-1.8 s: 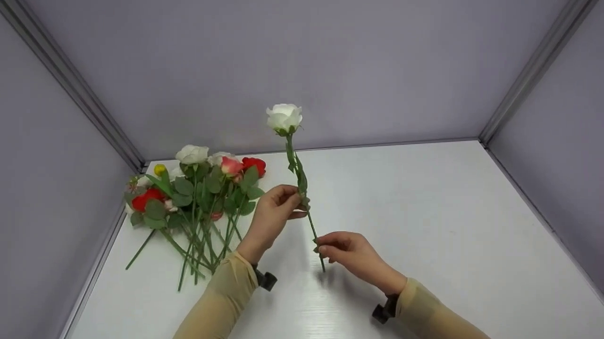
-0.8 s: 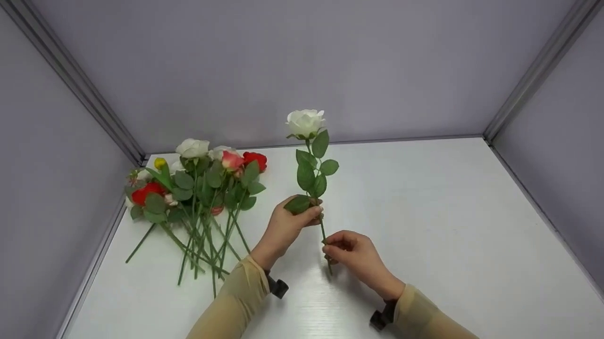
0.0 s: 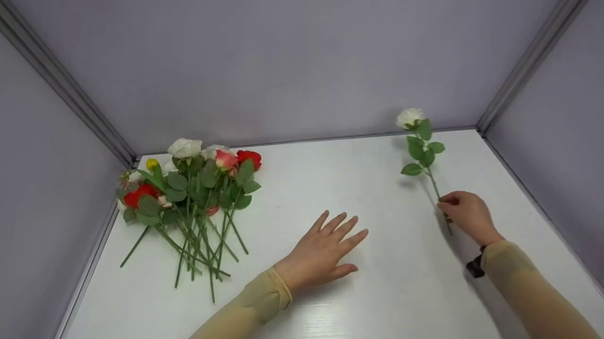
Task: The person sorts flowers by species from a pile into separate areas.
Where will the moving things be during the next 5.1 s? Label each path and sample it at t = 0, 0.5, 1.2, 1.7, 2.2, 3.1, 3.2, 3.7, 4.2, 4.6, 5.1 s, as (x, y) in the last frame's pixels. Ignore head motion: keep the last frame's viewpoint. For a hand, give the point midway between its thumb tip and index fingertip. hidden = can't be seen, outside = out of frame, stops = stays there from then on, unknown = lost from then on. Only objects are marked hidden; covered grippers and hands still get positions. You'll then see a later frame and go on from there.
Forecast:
white rose: (427, 167) (465, 172) stops
red rose: (234, 198) (234, 198) (234, 198) (234, 198) (234, 198) (239, 198) (240, 198) (281, 173) (314, 173) (318, 176) (318, 180)
left hand: (362, 246) (389, 260) (385, 261) (371, 253) (283, 215) (232, 213) (234, 213) (284, 188) (319, 191) (323, 196) (324, 198)
right hand: (435, 202) (472, 206) (480, 205) (475, 194) (398, 197) (302, 242) (304, 242) (310, 235) (320, 238) (322, 242) (324, 240)

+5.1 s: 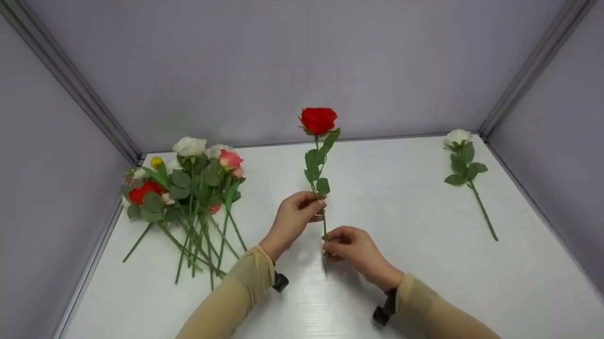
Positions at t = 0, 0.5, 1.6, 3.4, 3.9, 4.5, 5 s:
red rose: (320, 180) (320, 180) (451, 175) (454, 180) stops
left hand: (325, 199) (326, 199) (397, 268) (359, 247) (251, 207) (207, 219) (210, 218)
right hand: (325, 241) (328, 238) (457, 209) unknown

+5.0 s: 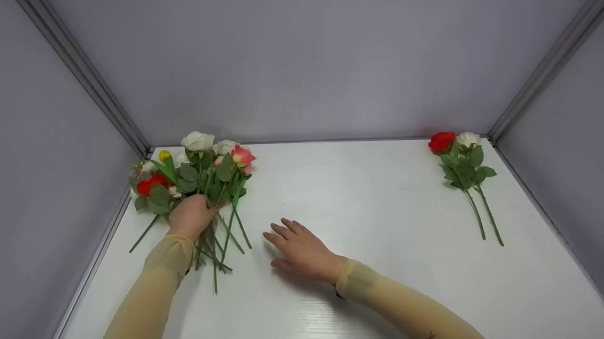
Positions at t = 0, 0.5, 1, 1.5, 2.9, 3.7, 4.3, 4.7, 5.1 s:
coral pink rose: (220, 192) (238, 178) (301, 168) (320, 173) (324, 177) (344, 180) (426, 174) (441, 181) (442, 183)
left hand: (216, 212) (240, 193) (303, 188) (325, 195) (330, 201) (352, 209) (404, 272) unknown
right hand: (270, 246) (284, 233) (306, 230) (322, 239) (326, 236) (357, 233) (442, 213) (457, 217) (459, 218)

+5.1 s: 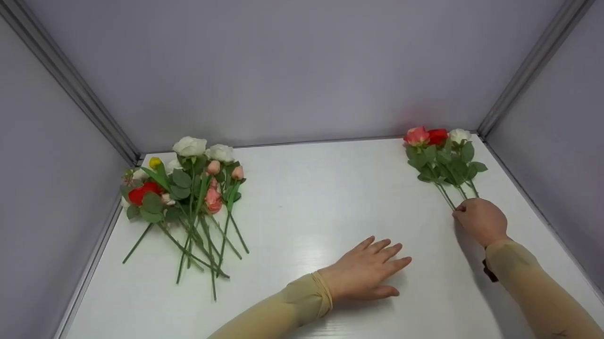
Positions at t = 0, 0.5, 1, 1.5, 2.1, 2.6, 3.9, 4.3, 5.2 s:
peach tulip: (200, 208) (200, 208) (200, 208) (200, 208) (200, 209) (209, 204) (303, 186) (307, 187) (330, 181)
left hand: (405, 274) (403, 273) (389, 262) (277, 209) (198, 216) (210, 209) (306, 195) (309, 198) (319, 209)
right hand: (453, 214) (457, 214) (455, 209) (394, 203) (286, 247) (295, 243) (308, 238) (309, 239) (337, 213)

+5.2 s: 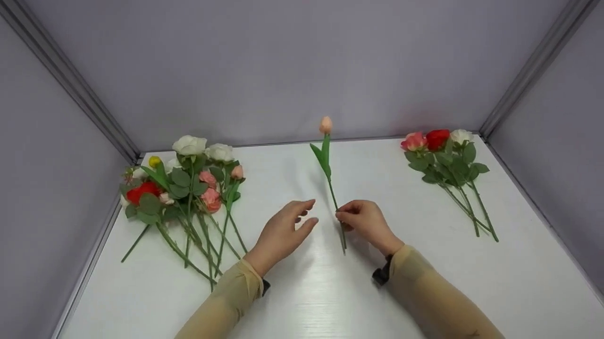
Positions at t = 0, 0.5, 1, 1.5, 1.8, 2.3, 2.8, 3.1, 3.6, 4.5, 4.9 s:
peach tulip: (329, 182) (342, 181) (341, 185) (342, 185) (345, 185) (351, 184) stops
white rose: (191, 191) (191, 191) (191, 191) (191, 191) (191, 191) (191, 191) (191, 191) (191, 191) (190, 194) (213, 178) (270, 166)
left hand: (318, 210) (330, 246) (328, 248) unknown
right hand: (337, 214) (350, 205) (349, 206) (350, 207) (353, 206) (358, 206) (361, 201) (345, 196) (269, 243) (272, 237) (297, 224)

